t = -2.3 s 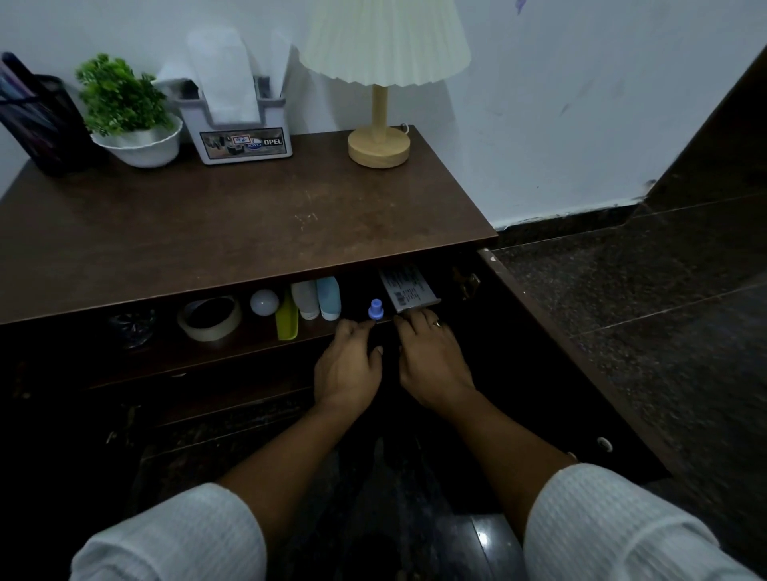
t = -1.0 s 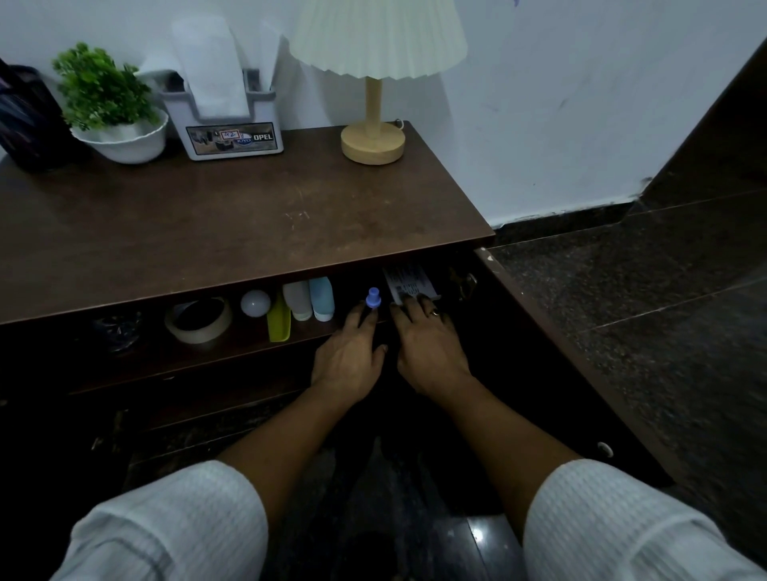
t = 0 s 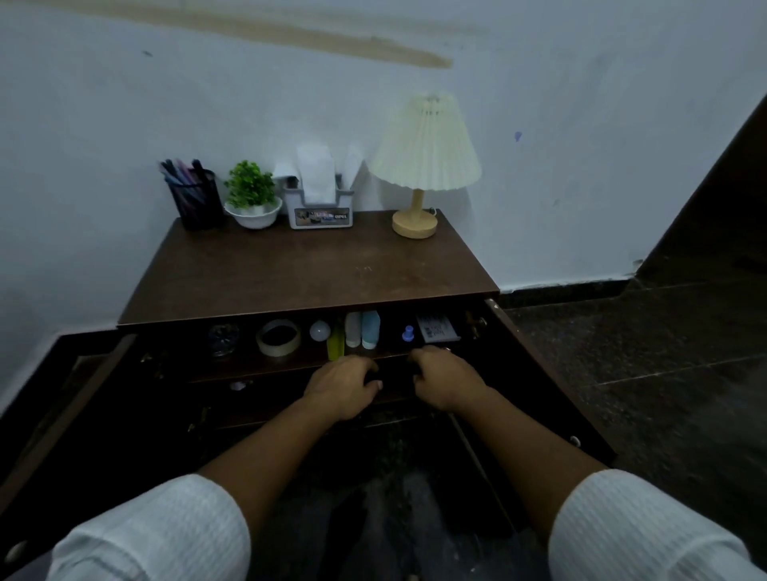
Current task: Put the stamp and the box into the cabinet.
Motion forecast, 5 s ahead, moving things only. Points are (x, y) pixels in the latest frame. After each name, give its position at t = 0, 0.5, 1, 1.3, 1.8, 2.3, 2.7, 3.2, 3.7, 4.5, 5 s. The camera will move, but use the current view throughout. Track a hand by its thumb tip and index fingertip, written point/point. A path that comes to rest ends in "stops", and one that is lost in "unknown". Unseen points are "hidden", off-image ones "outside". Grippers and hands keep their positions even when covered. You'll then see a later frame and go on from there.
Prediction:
dark wooden cabinet door: (66, 461) (66, 461) (66, 461) (71, 519) (207, 457) (245, 391) (243, 379) (258, 373) stops
dark wooden cabinet door: (537, 401) (537, 401) (537, 401) (537, 401) (537, 401) (537, 401) (537, 401) (518, 427) (527, 417) (435, 395) (419, 373)
left hand: (381, 379)/(376, 366) (249, 379)/(248, 376) (9, 439)/(15, 448) (3, 476)/(38, 468) (150, 426)/(177, 423) (254, 362)/(258, 350) (288, 346)/(289, 331) (452, 380)/(461, 374) (535, 421)/(536, 402) (393, 398)/(417, 400) (337, 359)/(353, 352)
right hand: (416, 380)/(414, 367) (312, 383)/(313, 367) (114, 441)/(115, 425) (89, 470)/(90, 449) (226, 419)/(215, 430) (321, 338)/(313, 337) (366, 334)/(365, 326) (496, 334)/(485, 326) (586, 408)/(574, 415) (454, 387)/(442, 389) (377, 376)/(364, 373)

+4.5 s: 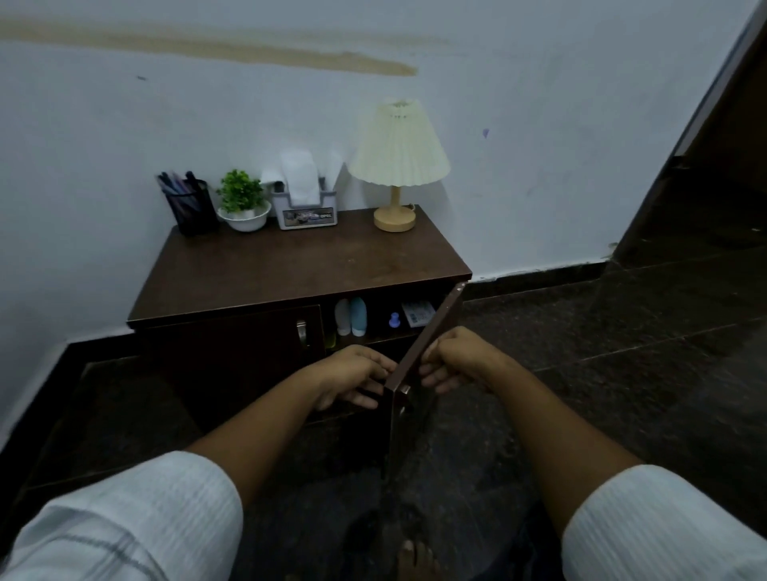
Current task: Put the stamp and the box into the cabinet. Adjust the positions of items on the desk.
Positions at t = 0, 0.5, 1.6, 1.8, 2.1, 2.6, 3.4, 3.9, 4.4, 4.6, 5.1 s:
dark wooden cabinet door: (419, 371) (402, 353) (394, 357) stops
left hand: (376, 371)/(398, 371) (325, 340)/(340, 333) (300, 293)/(304, 292) (298, 247)/(301, 246) (293, 231)/(282, 222) (306, 219)/(287, 211) (303, 187)/(282, 171) (305, 189)/(284, 175) (310, 189)/(288, 173) (312, 195)/(290, 183) (311, 203)/(283, 185)
right hand: (430, 357)/(421, 360) (362, 353)/(350, 351) (331, 295)/(330, 294) (330, 249)/(328, 248) (331, 228)/(335, 217) (318, 221)/(331, 204) (327, 206)/(341, 185) (321, 205)/(335, 179) (312, 198)/(329, 173) (312, 204)/(328, 177) (314, 213)/(340, 186)

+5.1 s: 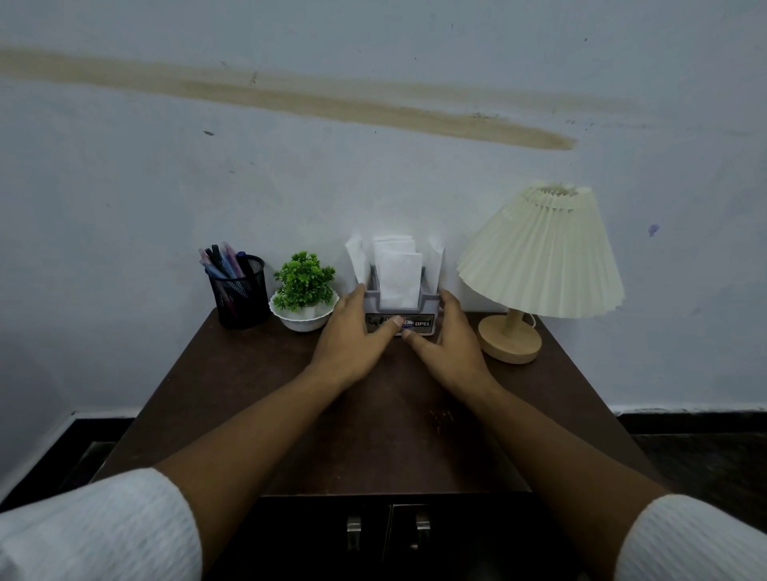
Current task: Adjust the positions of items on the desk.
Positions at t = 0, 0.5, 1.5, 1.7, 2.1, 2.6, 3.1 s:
left hand: (397, 316)/(360, 280) (396, 320)/(368, 284) (296, 341)/(278, 304) (298, 344)/(285, 308) (238, 337)/(226, 308) (228, 331)/(229, 303) (224, 334)/(229, 302)
right hand: (400, 331)/(439, 289) (404, 339)/(434, 297) (310, 360)/(326, 321) (315, 358)/(330, 318) (275, 373)/(285, 331) (237, 355)/(258, 310) (246, 353)/(263, 311)

